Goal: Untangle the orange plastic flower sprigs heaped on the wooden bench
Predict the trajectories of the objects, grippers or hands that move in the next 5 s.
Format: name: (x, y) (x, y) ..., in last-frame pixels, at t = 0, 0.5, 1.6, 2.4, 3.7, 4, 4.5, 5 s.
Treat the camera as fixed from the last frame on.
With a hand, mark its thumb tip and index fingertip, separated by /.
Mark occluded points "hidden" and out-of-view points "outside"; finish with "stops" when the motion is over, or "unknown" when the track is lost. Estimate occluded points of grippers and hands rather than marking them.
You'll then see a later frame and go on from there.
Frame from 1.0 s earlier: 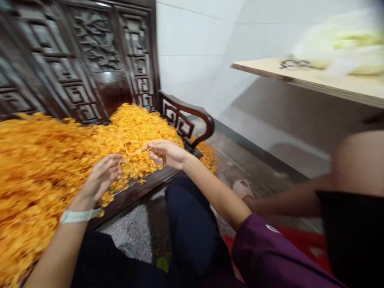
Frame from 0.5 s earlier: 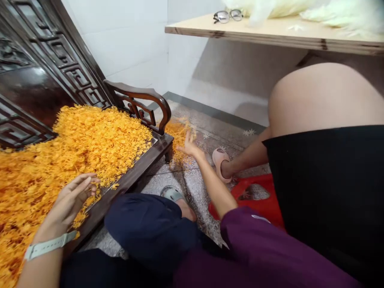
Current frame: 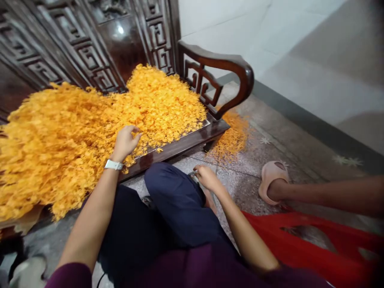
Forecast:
long orange plastic flower sprig: hidden (138, 142) (137, 102) (107, 103) (145, 148) (139, 155) (148, 129) (156, 69)
left hand: (142, 134)/(140, 133) (136, 149)/(136, 142) (141, 149)/(143, 145) (129, 127)/(125, 118) (129, 127)/(120, 117) (131, 128)/(119, 117) (144, 134)/(138, 117) (142, 134)/(136, 117)
right hand: (196, 175)/(193, 172) (134, 142)/(135, 140) (122, 73)/(127, 80) (102, 90)/(111, 88) (154, 153)/(156, 158) (150, 162)/(153, 166) (160, 120)/(169, 120) (169, 55)/(179, 52)

